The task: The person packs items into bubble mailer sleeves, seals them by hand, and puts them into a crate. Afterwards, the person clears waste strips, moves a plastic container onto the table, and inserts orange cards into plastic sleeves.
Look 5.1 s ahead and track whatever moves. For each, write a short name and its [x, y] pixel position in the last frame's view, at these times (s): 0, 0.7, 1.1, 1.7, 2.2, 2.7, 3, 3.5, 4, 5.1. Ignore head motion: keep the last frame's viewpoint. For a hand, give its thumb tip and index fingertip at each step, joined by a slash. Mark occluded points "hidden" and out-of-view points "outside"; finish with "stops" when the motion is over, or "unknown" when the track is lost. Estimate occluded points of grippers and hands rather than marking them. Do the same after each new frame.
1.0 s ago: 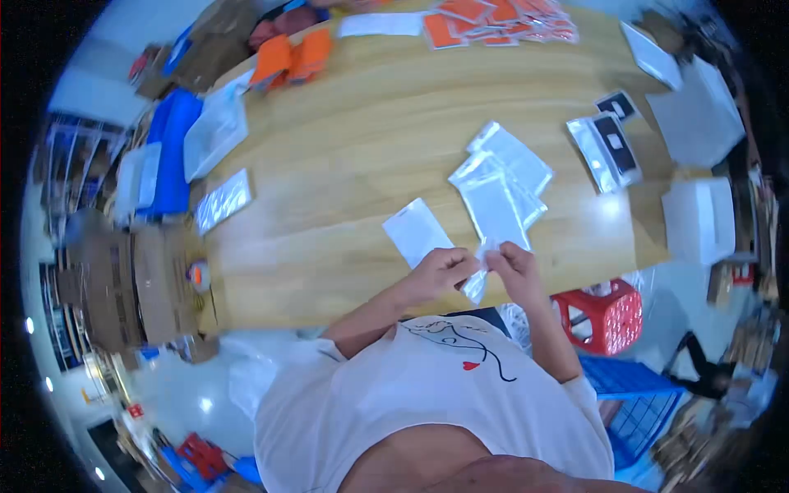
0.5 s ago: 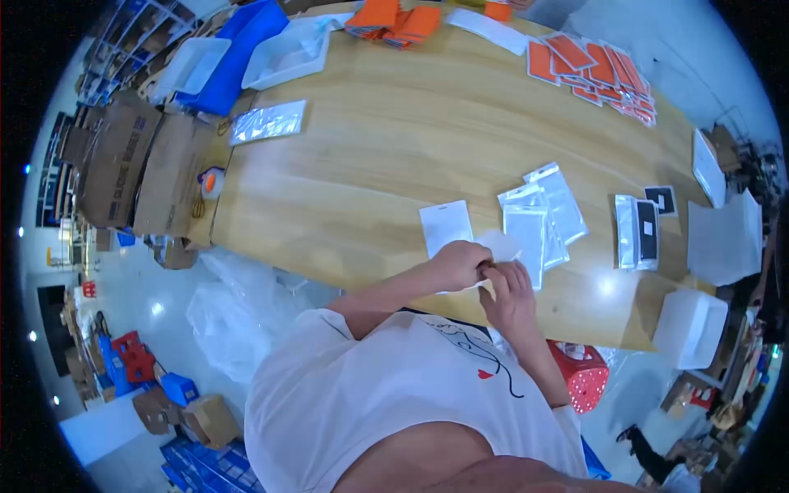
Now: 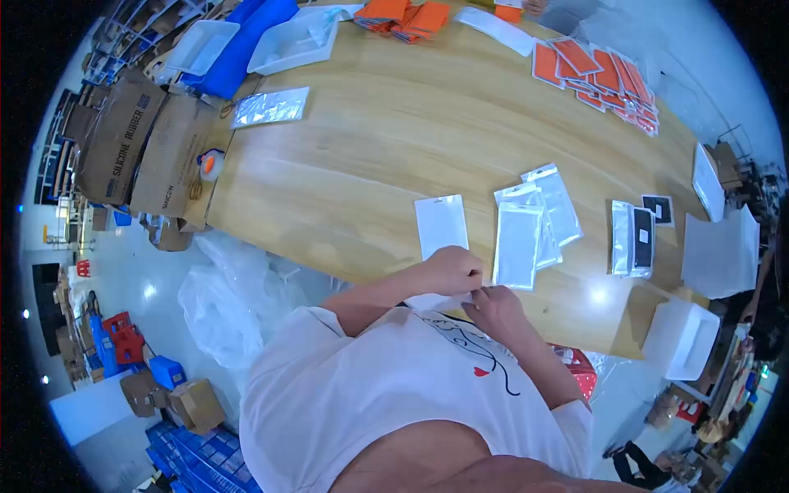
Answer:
translucent white plastic sleeve: [444, 299] [455, 296] [394, 207] [335, 176] [334, 164] [347, 181] [362, 193] [382, 207] [381, 208] [376, 205]
orange card: [428, 17] [428, 17] [428, 17] [430, 16] [449, 54] [438, 144] [475, 161] [466, 164] [466, 164] [475, 183]
left hand: [475, 281]/[468, 283] [465, 309]/[505, 269] [412, 207]/[436, 176] [348, 176]/[354, 157] [375, 157]/[356, 133] [410, 178]/[391, 132] [427, 195]/[409, 145] [446, 217]/[440, 159] [440, 219]/[437, 161] [432, 213]/[427, 166]
right hand: [470, 306]/[476, 300] [477, 308]/[474, 299] [435, 162]/[425, 154] [440, 36]/[434, 26] [474, 39]/[477, 38] [491, 140]/[486, 136] [517, 169]/[512, 164] [454, 205]/[450, 205] [449, 201]/[443, 203] [513, 171]/[509, 172]

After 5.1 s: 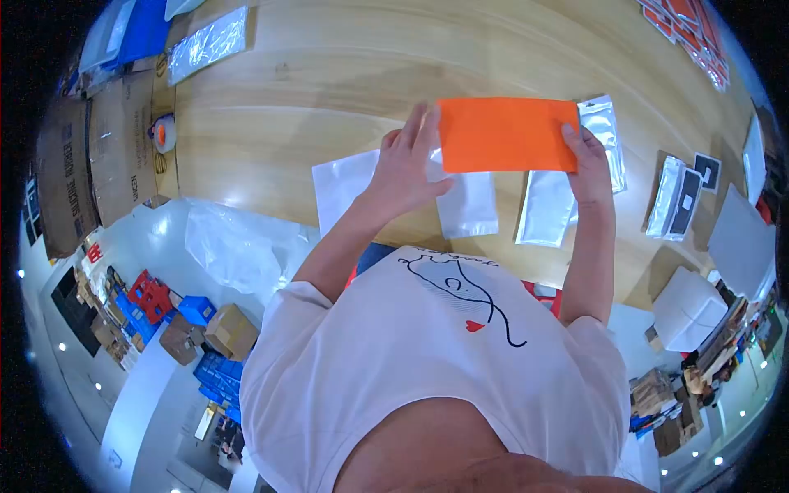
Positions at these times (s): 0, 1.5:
translucent white plastic sleeve: [364, 184] [381, 188]
orange card: [508, 134] [500, 184]
left hand: [446, 182]/[434, 115] [443, 220]/[454, 148]
right hand: [567, 129]/[559, 124] [542, 160]/[536, 163]

